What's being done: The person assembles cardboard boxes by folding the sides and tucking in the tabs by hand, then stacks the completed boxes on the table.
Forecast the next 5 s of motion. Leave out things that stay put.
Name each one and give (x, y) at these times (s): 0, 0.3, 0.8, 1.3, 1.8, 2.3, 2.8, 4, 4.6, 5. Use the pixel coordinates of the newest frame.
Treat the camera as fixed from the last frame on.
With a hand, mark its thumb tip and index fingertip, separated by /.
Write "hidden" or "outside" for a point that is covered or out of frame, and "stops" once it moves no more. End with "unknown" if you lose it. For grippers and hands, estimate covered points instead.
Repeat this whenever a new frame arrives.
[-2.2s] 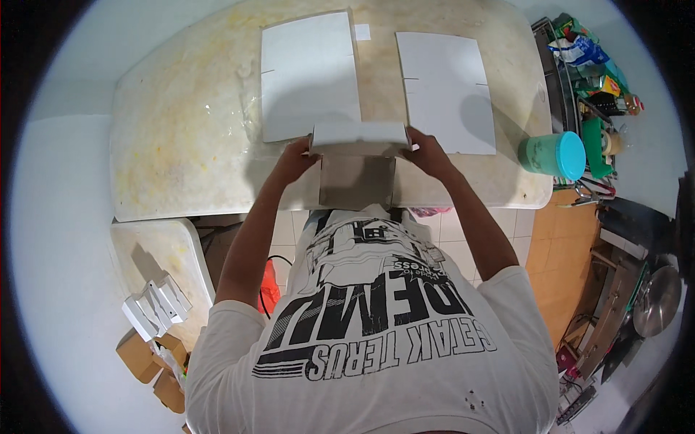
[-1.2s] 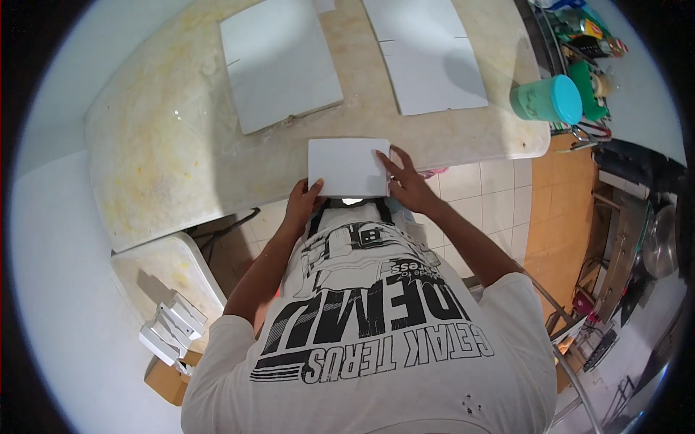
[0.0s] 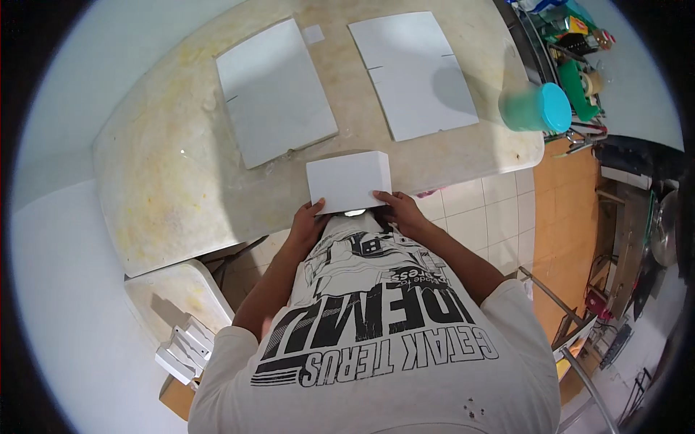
white folded cardboard box: (347, 181) (351, 181) (355, 182) (357, 182) (355, 181) (213, 267) (180, 370) (172, 370) stops
white and grey cardboard box blank: (414, 74) (414, 74) (414, 74) (414, 74) (414, 74) (414, 74) (414, 74) (410, 72) (421, 59) outside
left hand: (321, 197)/(326, 197) (323, 196)/(326, 195) (325, 195)/(325, 197) (325, 195)/(326, 196) (329, 194)/(322, 194) (211, 302)/(207, 287) (186, 377)/(183, 381) (378, 150)/(379, 143) (387, 125)/(388, 122) (353, 57)/(370, 54)
right hand: (376, 193)/(378, 199) (380, 191)/(378, 197) (383, 190)/(388, 194) (385, 191)/(390, 194) (392, 188)/(396, 191) (366, 215)/(365, 197) (429, 158)/(428, 151) (397, 145)/(392, 116) (441, 89)/(443, 86) (575, 54)/(561, 36)

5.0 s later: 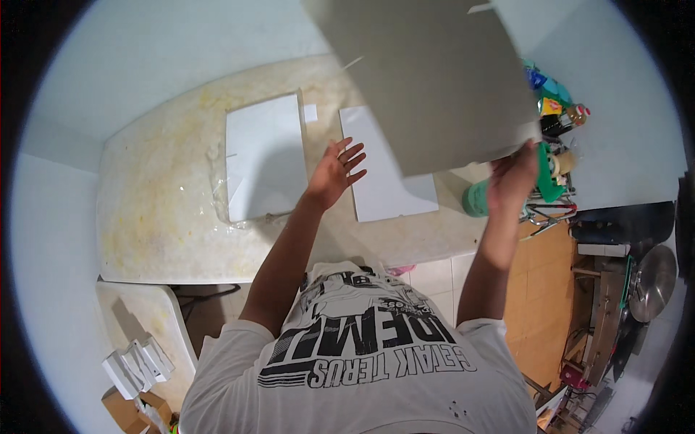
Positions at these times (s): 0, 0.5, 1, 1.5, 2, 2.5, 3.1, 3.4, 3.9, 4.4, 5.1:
white and grey cardboard box blank: (429, 71) (289, 158) (269, 160) (278, 159) (269, 156) (277, 167) (282, 170) (284, 157) (284, 154) (287, 152) (274, 173)
left hand: (335, 141)/(353, 140) (272, 207)/(284, 202) (264, 200)/(270, 198) (263, 204)/(271, 201) (265, 216)/(252, 201) (259, 221)/(257, 196) (256, 219)/(258, 213) (253, 186)/(248, 181) (271, 153)/(271, 138) (270, 164)/(264, 146) (235, 204)/(225, 177)
right hand: (530, 139)/(520, 123) (344, 185)/(346, 178) (308, 198)/(313, 193) (312, 202)/(321, 201) (311, 211)/(306, 189) (311, 226)/(312, 210) (284, 200)/(286, 198) (280, 181)/(283, 196) (303, 151)/(308, 132) (290, 174)/(293, 153) (326, 207)/(322, 199)

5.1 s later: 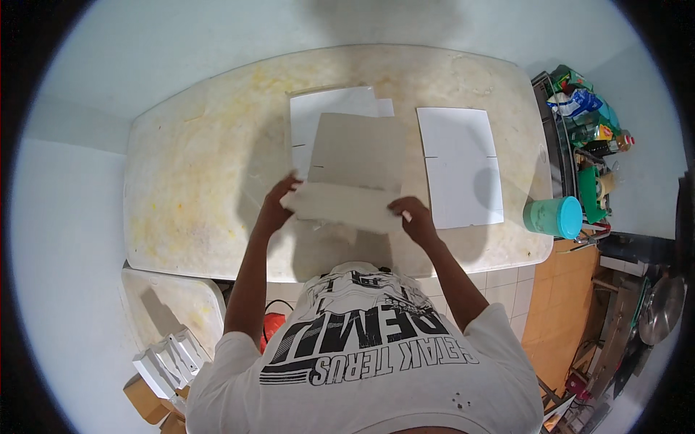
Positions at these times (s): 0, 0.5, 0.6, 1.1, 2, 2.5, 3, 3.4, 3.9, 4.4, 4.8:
white and grey cardboard box blank: (353, 174) (342, 173) (344, 171) (351, 173) (344, 195) (341, 206) (341, 196) (342, 182) (366, 155) (376, 139) (360, 164)
left hand: (300, 200)/(291, 170) (350, 193)/(340, 168) (352, 194)/(341, 168) (356, 204)/(345, 178) (339, 233)/(336, 214) (333, 175)/(330, 154) (283, 175)/(284, 165) (328, 205)/(324, 186) (349, 185)/(340, 160) (355, 173)/(346, 150) (357, 183)/(350, 157)
right hand: (400, 212)/(398, 204) (380, 212)/(371, 194) (379, 174)/(378, 151) (363, 130)/(365, 107) (346, 205)/(339, 183) (345, 187)/(352, 162) (341, 227)/(331, 186) (368, 143)/(355, 134) (382, 109)/(380, 101) (407, 93)/(406, 85) (384, 133)/(372, 127)

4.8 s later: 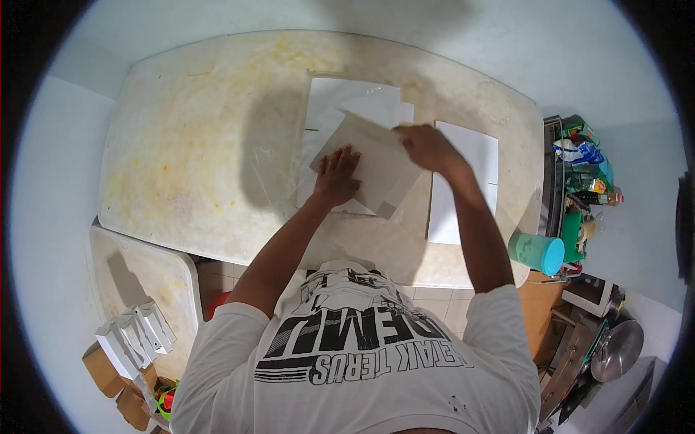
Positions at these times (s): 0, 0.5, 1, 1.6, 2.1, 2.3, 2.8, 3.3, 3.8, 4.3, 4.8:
white and grey cardboard box blank: (369, 163) (363, 174) (364, 181) (356, 172) (351, 170) (348, 193) (352, 196) (372, 187) (373, 192) (451, 182) (434, 207)
left hand: (358, 179)/(356, 152) (341, 201)/(336, 192) (369, 164)/(378, 143) (297, 160)/(302, 145) (327, 202)/(305, 196) (298, 211)/(273, 202) (314, 207)/(316, 187) (375, 208)/(374, 193) (363, 210)/(362, 158) (373, 195)/(375, 181) (395, 221)/(396, 216)
right hand: (405, 139)/(394, 130) (358, 213)/(358, 189) (371, 183)/(383, 161) (349, 217)/(351, 187) (410, 185)/(415, 186) (409, 193)/(411, 194) (388, 208)/(399, 198) (396, 203)/(384, 193) (411, 197)/(389, 197) (466, 227)/(461, 204) (425, 236)/(435, 203)

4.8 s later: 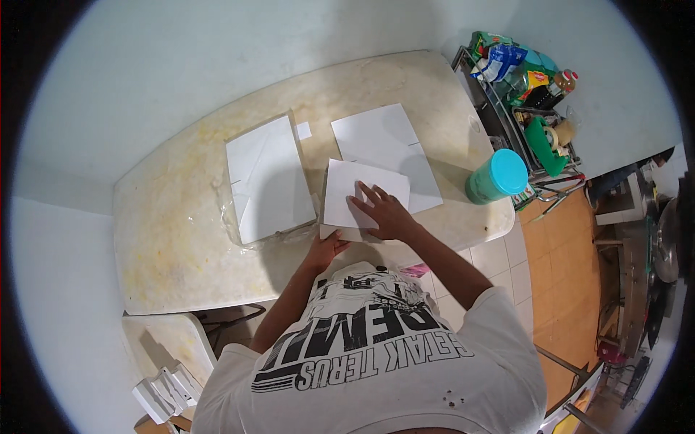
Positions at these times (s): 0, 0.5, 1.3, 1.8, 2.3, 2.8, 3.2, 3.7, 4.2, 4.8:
white and grey cardboard box blank: (364, 197) (317, 203) (280, 183) (279, 177) (278, 179) (281, 178) (274, 189) (281, 180) stops
left hand: (334, 226)/(339, 223) (316, 245)/(318, 238) (267, 238)/(259, 228) (277, 239)/(276, 229) (278, 234)/(276, 225) (277, 241)/(278, 232) (276, 253)/(278, 243) (280, 223)/(277, 222) (280, 215)/(272, 197) (249, 218)/(248, 214)
right hand: (368, 227)/(355, 192) (338, 231)/(313, 210) (315, 227)/(330, 204) (313, 225)/(310, 213) (318, 227)/(309, 220) (327, 225)/(313, 220) (325, 234)/(312, 229) (304, 216)/(302, 212) (301, 215)/(298, 198) (269, 249)/(268, 230)

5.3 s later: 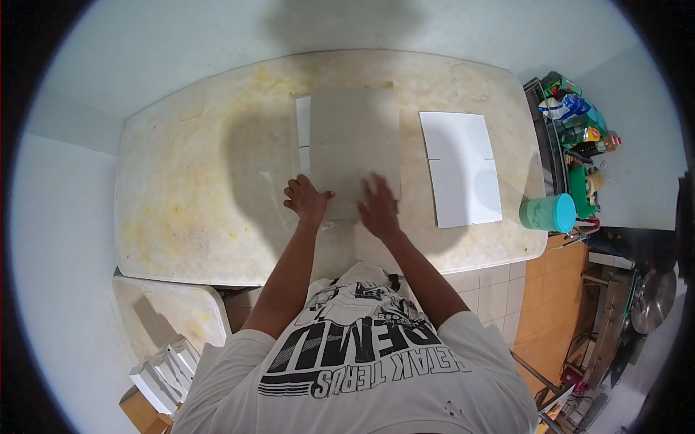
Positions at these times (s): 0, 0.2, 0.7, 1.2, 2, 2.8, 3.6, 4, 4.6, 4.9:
white and grey cardboard box blank: (354, 154) (356, 151) (355, 150) (355, 151) (354, 155) (348, 155) (351, 159) (374, 149) (338, 209) (346, 210)
left hand: (331, 193)/(303, 182) (332, 194)/(316, 177) (344, 194)/(339, 172) (347, 183)/(337, 158) (331, 196)/(327, 202) (332, 205)/(329, 203) (331, 219)/(326, 212) (345, 170)/(347, 157) (339, 269)/(336, 261) (362, 272)/(358, 266)
right hand: (356, 206)/(363, 186) (386, 187)/(406, 173) (373, 186)/(386, 165) (367, 177)/(383, 155) (338, 235)/(334, 219) (345, 223)/(341, 218) (351, 218)/(353, 211) (363, 180)/(363, 175) (364, 284)/(358, 258) (385, 267)/(386, 256)

